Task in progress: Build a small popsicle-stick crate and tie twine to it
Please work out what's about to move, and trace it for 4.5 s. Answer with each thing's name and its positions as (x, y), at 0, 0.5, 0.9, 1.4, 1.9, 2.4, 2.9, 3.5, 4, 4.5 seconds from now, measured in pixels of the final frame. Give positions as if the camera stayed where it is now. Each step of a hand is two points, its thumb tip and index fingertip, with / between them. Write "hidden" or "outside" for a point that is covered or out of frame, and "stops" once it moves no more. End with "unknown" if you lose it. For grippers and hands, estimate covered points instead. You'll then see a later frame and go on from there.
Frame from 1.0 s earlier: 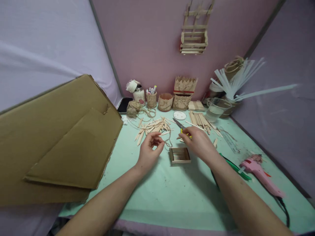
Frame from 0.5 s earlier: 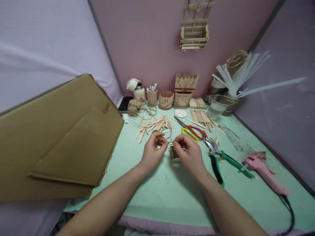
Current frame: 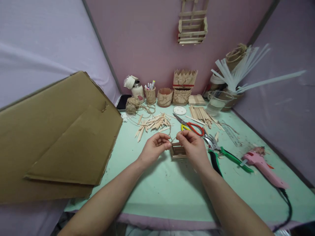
scissors with yellow and red handles: (188, 126) (188, 126) (188, 126) (188, 126) (188, 126) (188, 126) (185, 126) (196, 134) (192, 169) (188, 169)
left hand: (174, 144)/(170, 139) (176, 151)/(173, 151) (174, 146)/(170, 146) (167, 140)/(167, 140) (174, 144)/(175, 145) (175, 148)/(171, 148) (167, 138)/(166, 137) (165, 136)/(165, 136) (168, 141)/(168, 143) (170, 146)/(170, 149)
right hand: (178, 134)/(179, 138) (189, 128)/(190, 132) (192, 128)/(193, 131) (190, 131)/(190, 135) (179, 138)/(179, 142) (177, 134)/(178, 138) (190, 133)/(191, 133) (189, 142)/(194, 135) (187, 177)/(193, 182) (183, 173)/(189, 180)

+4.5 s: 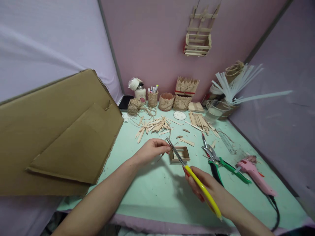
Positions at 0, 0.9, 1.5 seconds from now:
scissors with yellow and red handles: (189, 171) (188, 177) (182, 172)
left hand: (172, 149)/(171, 152) (159, 134)/(156, 136) (161, 132)/(157, 133)
right hand: (184, 175)/(188, 183) (185, 184)/(185, 194) (176, 174)/(181, 185)

